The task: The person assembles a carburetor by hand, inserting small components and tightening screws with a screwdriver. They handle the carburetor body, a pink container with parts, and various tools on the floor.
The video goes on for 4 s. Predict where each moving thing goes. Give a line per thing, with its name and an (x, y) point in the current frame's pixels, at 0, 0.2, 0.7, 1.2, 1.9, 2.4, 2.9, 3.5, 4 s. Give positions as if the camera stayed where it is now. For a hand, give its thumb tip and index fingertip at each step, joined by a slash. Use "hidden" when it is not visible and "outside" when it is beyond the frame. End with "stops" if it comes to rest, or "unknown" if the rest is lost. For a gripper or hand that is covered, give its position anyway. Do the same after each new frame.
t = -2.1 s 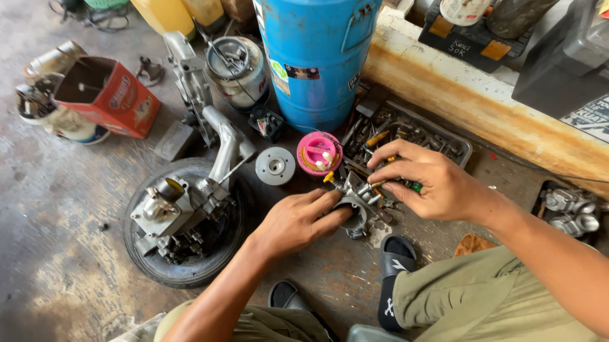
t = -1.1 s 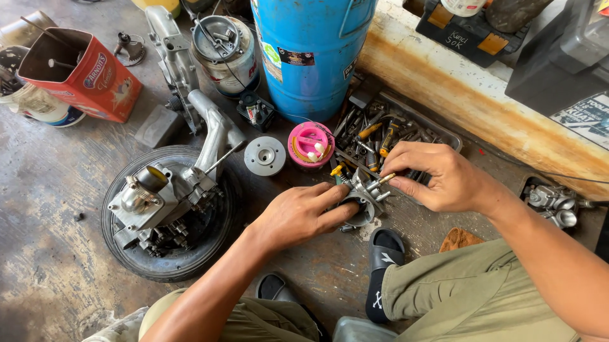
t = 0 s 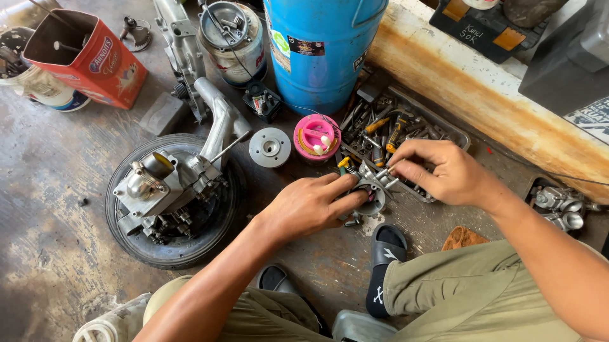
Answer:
silver carburetor body with yellow knob: (368, 189) (363, 191) (346, 219) (341, 221) (338, 215) (347, 215) (349, 212) (363, 217) (373, 214)
long brass main jet: (389, 171) (404, 150) (379, 168) (357, 184) (368, 187) (376, 194) (376, 195) (375, 196) (398, 199)
left hand: (357, 209)/(361, 193) (351, 213)/(358, 193) (328, 255)/(341, 226) (318, 252)/(337, 215) (329, 256)/(337, 212) (335, 247)/(347, 213) (335, 240)/(352, 210) (363, 243)/(354, 221) (364, 234)/(356, 228)
right hand: (403, 167)/(391, 168) (415, 143)/(400, 146) (341, 188)/(341, 197) (365, 174)/(361, 180) (377, 187)/(369, 174) (382, 187)/(380, 185) (382, 191)/(378, 183) (386, 198)/(384, 191) (403, 197)/(406, 197)

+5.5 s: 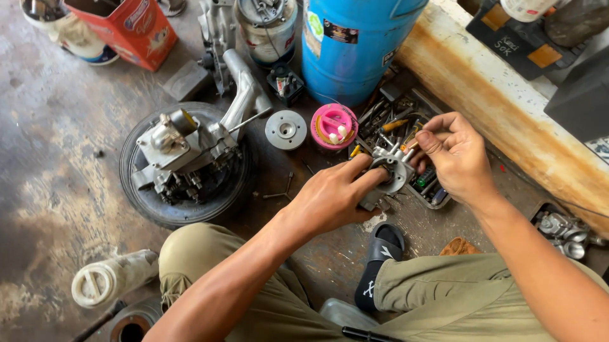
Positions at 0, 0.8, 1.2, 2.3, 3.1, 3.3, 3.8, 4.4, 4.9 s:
silver carburetor body with yellow knob: (390, 171) (391, 173) (394, 175) (405, 188) (403, 188) (403, 188) (391, 199) (388, 194) (375, 181)
long brass main jet: (407, 146) (408, 145) (414, 149) (425, 165) (424, 164) (422, 164) (420, 182) (406, 174) (405, 180)
left hand: (381, 209)/(380, 173) (383, 212)/(386, 170) (379, 215)/(388, 173) (372, 223)/(394, 191) (377, 227)/(393, 188) (375, 227)/(392, 190) (375, 216)/(383, 202) (370, 217)/(387, 190) (357, 203)/(378, 140)
right hand: (424, 132)/(429, 126) (418, 138)/(415, 132) (421, 134)/(409, 139) (431, 161)/(433, 168) (434, 156)/(423, 165) (422, 158)/(427, 171) (428, 175)/(422, 187) (418, 167)/(409, 180) (418, 179)/(401, 182)

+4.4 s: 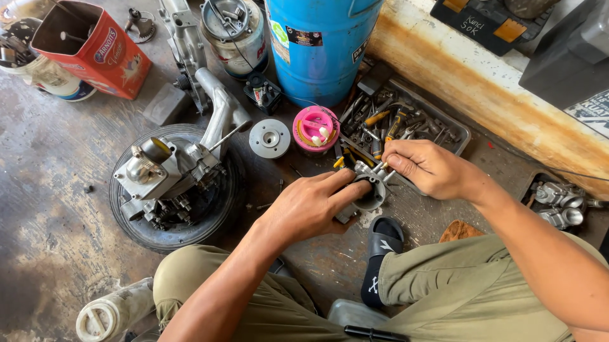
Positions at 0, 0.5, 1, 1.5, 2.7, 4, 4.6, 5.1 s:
silver carburetor body with yellow knob: (366, 188) (354, 177) (358, 181) (355, 178) (354, 171) (319, 157) (300, 143) (270, 145)
long brass main jet: (384, 165) (382, 172) (385, 186) (384, 169) (374, 171) (331, 161) (313, 147) (285, 143)
left hand: (353, 213)/(364, 185) (340, 201)/(350, 136) (332, 193)/(356, 158) (333, 210)/(349, 149) (327, 147)/(334, 142) (300, 140)/(306, 133) (280, 127)/(275, 121) (247, 134)/(241, 130)
right hand: (394, 157)/(388, 171) (394, 169)/(379, 175) (387, 189)/(392, 187) (391, 173)/(383, 172) (380, 170)/(383, 172) (437, 120)/(438, 121) (380, 141)/(377, 145) (382, 150)/(377, 149)

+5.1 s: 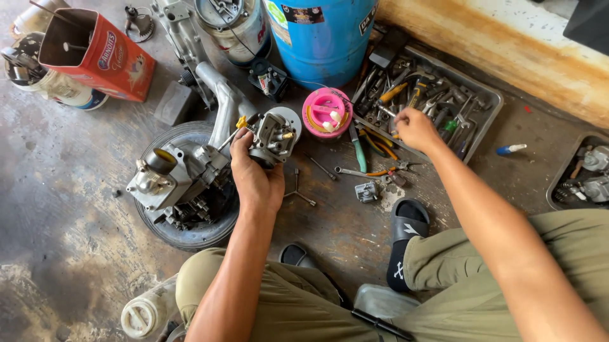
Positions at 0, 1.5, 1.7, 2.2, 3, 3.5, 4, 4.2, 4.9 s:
silver carburetor body with yellow knob: (271, 140) (342, 114) (332, 120) (319, 141) (322, 172) stops
long brass main jet: (286, 136) (357, 118) (346, 123) (336, 146) (354, 184) (356, 180) stops
screwdriver with dark red handle: (395, 178) (395, 178) (395, 178) (383, 180) (396, 196) (384, 192) (385, 192) (378, 191) (385, 191)
left hand: (245, 131)/(240, 127) (324, 99)/(316, 93) (311, 104)/(302, 98) (302, 127)/(289, 118) (297, 162)/(288, 150) (297, 162)/(287, 150) (299, 165)/(287, 154) stops
right hand: (398, 125)/(393, 124) (454, 136)/(451, 128) (412, 142)/(418, 128) (384, 193)/(386, 177) (390, 199)/(388, 180) (381, 188)/(378, 185) stops

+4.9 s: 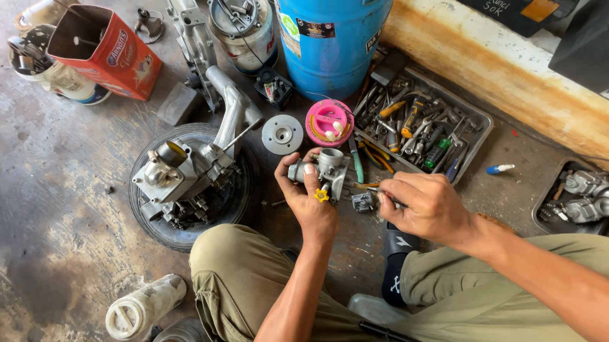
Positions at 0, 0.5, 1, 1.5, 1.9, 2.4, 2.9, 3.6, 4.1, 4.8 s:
silver carburetor body with yellow knob: (325, 173) (320, 174) (293, 169) (290, 175) (294, 178) (295, 177) (299, 172) (310, 174) (313, 175) (325, 177)
long brass main jet: (361, 186) (338, 183) (309, 173) (304, 178) (306, 180) (306, 181) (310, 178) (323, 180) (325, 182) (332, 185)
screwdriver with dark red handle: (385, 193) (427, 166) (384, 130) (373, 136) hidden hidden hidden hidden hidden (442, 164)
left hand: (309, 166)/(295, 156) (301, 166)/(294, 148) (266, 165)/(262, 153) (267, 170)/(265, 160) (272, 173)/(270, 164) (272, 172)/(271, 165) (279, 166)/(280, 154) (290, 166)/(291, 156) (291, 164)/(293, 156) (303, 166)/(310, 152)
right hand: (382, 190)/(381, 192) (416, 173)/(419, 157) (387, 146)/(383, 142) (376, 138)/(372, 135) (335, 152)/(352, 132) (356, 132)/(353, 124) (334, 129)/(328, 126) (341, 122)/(323, 129) (333, 120)/(332, 119) (403, 166)/(398, 154)

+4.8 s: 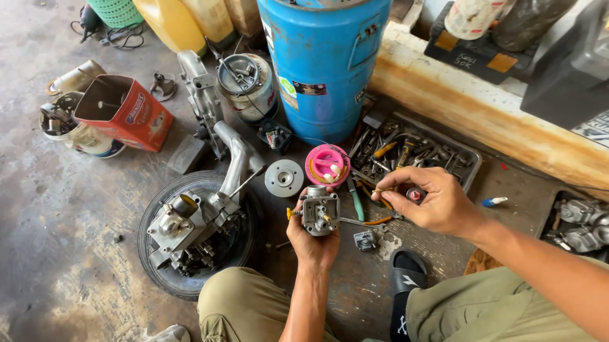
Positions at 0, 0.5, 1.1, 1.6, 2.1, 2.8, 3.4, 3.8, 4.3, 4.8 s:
silver carburetor body with yellow knob: (320, 211) (334, 215) (341, 215) (342, 215) (343, 216) (336, 210) (335, 210) (333, 209) stops
long brass main jet: (326, 219) (344, 225) (355, 226) (361, 223) (366, 224) (360, 216) stops
screwdriver with dark red handle: (415, 195) (418, 216) hidden hidden hidden (386, 212) stops
small thin brass pilot jet: (377, 192) (376, 210) (358, 220) (356, 216) (360, 216) hidden hidden hidden hidden hidden
left hand: (299, 202)/(305, 189) (315, 206)/(318, 189) (325, 208)/(324, 191) (322, 207)/(319, 194) (325, 205)/(320, 192) (316, 204)/(314, 194) (314, 205)/(312, 194) (312, 203)/(309, 193) stops
right hand: (386, 198)/(380, 188) (388, 213)/(378, 208) (369, 221)/(361, 221) (372, 218)/(362, 218) (374, 216)/(365, 221) (390, 218)/(377, 209) (386, 219)/(372, 209) (383, 216)/(372, 202) (381, 216)/(372, 204) (381, 223)/(375, 208)

